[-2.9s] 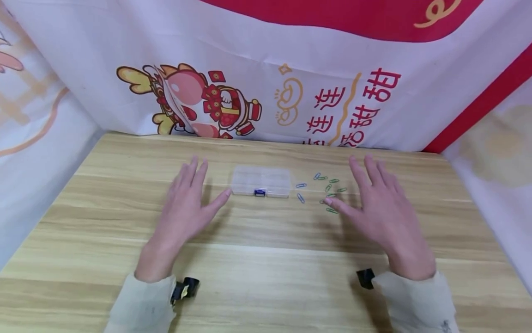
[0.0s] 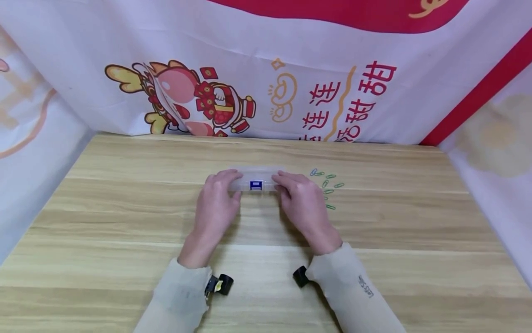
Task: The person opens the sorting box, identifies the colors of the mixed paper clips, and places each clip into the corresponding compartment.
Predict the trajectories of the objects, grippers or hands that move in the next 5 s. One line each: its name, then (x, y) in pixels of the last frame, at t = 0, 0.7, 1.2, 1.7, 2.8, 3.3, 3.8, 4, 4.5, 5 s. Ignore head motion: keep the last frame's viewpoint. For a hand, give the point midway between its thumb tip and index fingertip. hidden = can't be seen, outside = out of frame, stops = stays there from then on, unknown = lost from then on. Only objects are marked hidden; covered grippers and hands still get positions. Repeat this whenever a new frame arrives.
right hand: (271, 180) (269, 182) (260, 184) (260, 183) (260, 181) (260, 180) (261, 180) (260, 181) (263, 181) (265, 197)

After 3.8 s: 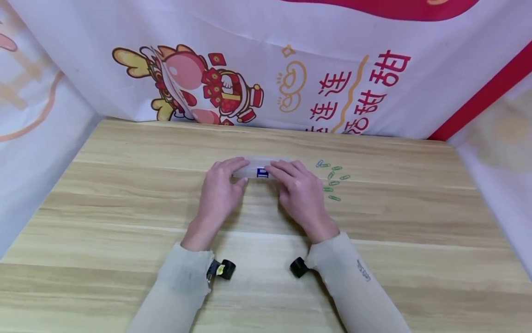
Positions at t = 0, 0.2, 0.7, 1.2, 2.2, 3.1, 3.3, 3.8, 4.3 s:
right hand: (267, 171) (267, 171) (270, 172) (271, 188) (272, 172) (272, 179) (272, 179) (273, 181) (277, 181)

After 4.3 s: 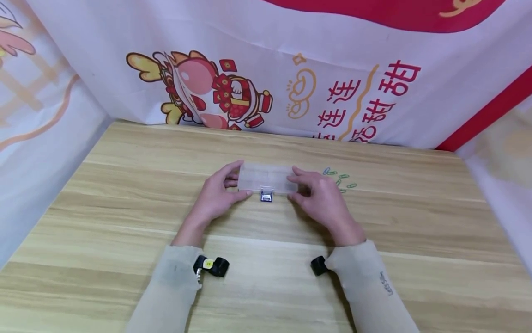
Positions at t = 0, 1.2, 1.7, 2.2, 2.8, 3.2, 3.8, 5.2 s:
right hand: (285, 187) (289, 173) (296, 162) (292, 160) (294, 165) (293, 176) (298, 173) (339, 199)

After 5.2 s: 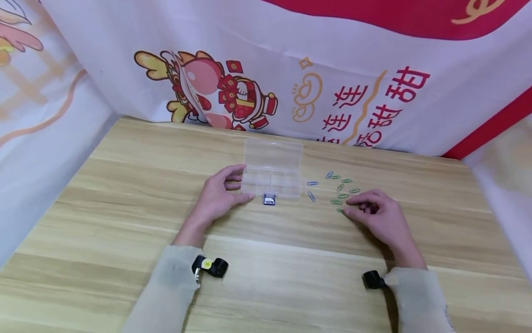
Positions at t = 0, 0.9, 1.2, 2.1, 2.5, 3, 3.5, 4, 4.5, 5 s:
green paper clip: (341, 211) (340, 209) (341, 209) (347, 203) (349, 195) (311, 189) (295, 189) (292, 190) (293, 189) (292, 194)
right hand: (341, 204) (340, 207) (341, 207) (347, 200) (348, 193) (309, 186) (294, 189) stops

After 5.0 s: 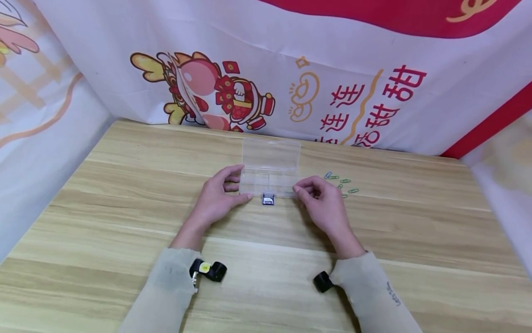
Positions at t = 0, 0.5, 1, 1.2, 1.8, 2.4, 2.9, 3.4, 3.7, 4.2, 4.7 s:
right hand: (291, 187) (332, 182) (333, 184) (334, 187) (334, 198) stops

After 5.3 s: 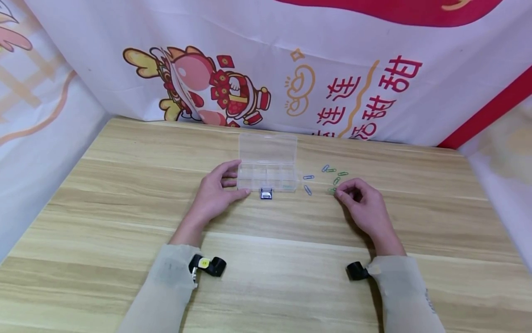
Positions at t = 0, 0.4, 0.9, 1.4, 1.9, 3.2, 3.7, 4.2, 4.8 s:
green paper clip: (332, 191) (332, 186) (331, 185) (311, 184) (292, 180) (287, 184) stops
right hand: (333, 189) (333, 185) (332, 183) (313, 183) (294, 179) (351, 183) (345, 186) (342, 188) (340, 189)

